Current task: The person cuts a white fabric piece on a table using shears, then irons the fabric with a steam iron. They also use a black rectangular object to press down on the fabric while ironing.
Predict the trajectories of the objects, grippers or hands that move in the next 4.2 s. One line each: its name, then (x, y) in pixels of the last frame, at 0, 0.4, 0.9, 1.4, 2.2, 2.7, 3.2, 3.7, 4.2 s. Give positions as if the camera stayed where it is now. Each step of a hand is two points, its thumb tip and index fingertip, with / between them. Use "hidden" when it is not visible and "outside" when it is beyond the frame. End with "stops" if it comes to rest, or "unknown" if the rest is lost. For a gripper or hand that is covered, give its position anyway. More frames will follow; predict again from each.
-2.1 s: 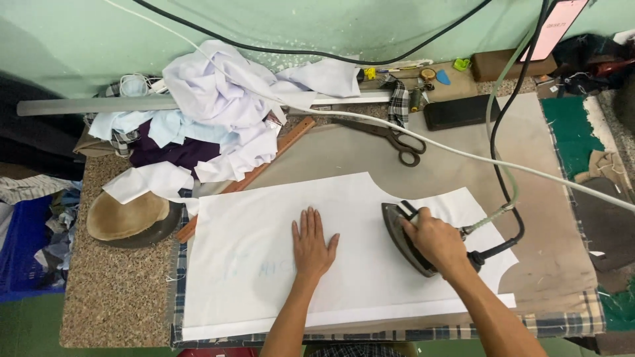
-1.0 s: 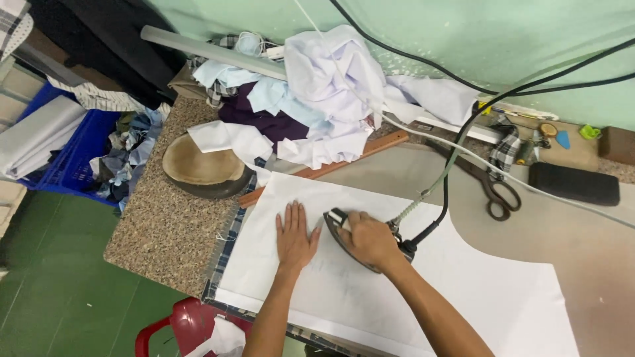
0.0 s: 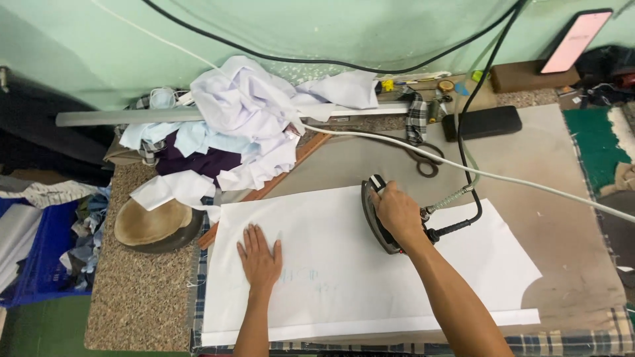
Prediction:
steam iron: (385, 216) (460, 253) (493, 223) (495, 221) (347, 299) (356, 308) (441, 303) (508, 299) (516, 298)
black rectangular block: (482, 123) (482, 123) (481, 123) (448, 146) (258, 294) (267, 300) (276, 301) stops
left hand: (278, 241)/(258, 228) (278, 238)/(256, 223) (467, 149)/(467, 122) (447, 170)/(445, 143) (266, 305)/(256, 279) (280, 310)/(268, 282) (405, 333)/(377, 331) (412, 320)/(383, 316) (408, 324)/(379, 320)
right hand: (373, 194)/(389, 200) (445, 241)/(464, 238) (486, 216)/(499, 205) (489, 214)/(502, 202) (338, 316)/(333, 292) (343, 322)/(353, 303) (431, 317)/(436, 297) (505, 315)/(505, 296) (514, 316)/(510, 293)

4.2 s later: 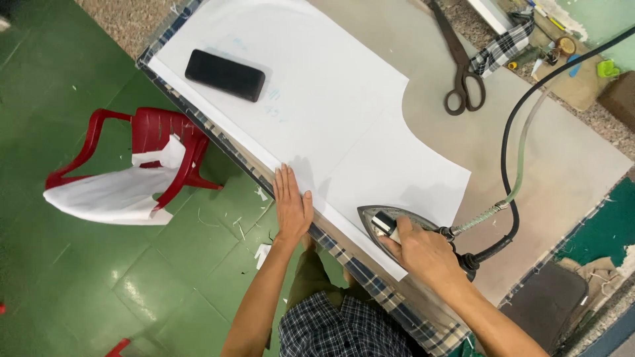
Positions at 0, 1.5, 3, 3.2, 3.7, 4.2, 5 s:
steam iron: (401, 236) (463, 194) (381, 100) (400, 140) (464, 213) (502, 219) (359, 240)
black rectangular block: (225, 75) (364, 136) (296, 36) (327, 58) (343, 91) (311, 140) (247, 139)
left hand: (307, 189)/(290, 167) (351, 158)/(374, 141) (297, 68)/(311, 41) (324, 86)/(343, 62) (339, 117)/(358, 95) (313, 165)/(329, 140) (252, 161)/(265, 135)
right hand: (384, 242)/(401, 231) (467, 177)/(485, 183) (394, 66)/(400, 92) (415, 112)/(419, 138) (485, 192)/(496, 216) (513, 199)/(539, 208) (336, 251)/(358, 231)

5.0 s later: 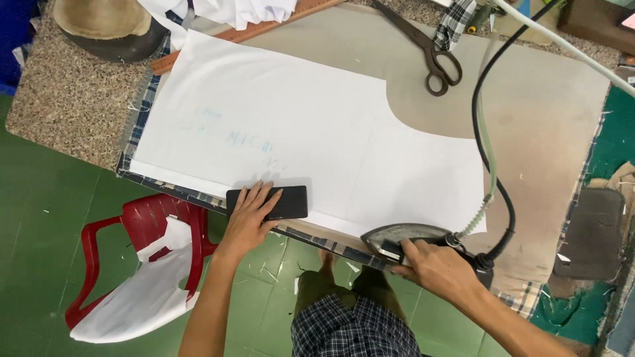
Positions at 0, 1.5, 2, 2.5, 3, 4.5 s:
steam iron: (412, 248) (541, 161) stops
black rectangular block: (267, 202) (325, 95) (373, 53) stops
white fabric shirt panel: (308, 144) (308, 144) (308, 144) (315, 160) (292, 145) (311, 133)
large dark shears: (427, 47) (427, 47) (427, 47) (427, 47) (427, 47) (343, 191)
left hand: (277, 219)/(280, 190) (342, 108)/(338, 80) (333, 93)/(330, 77) (242, 116)/(237, 121) (182, 102)/(171, 103) (344, 169)/(365, 182)
right hand: (396, 268)/(407, 240) (545, 189)/(594, 154) (422, 187)/(443, 162) (414, 203)/(434, 180) (426, 176)/(444, 157) (543, 189)/(611, 161)

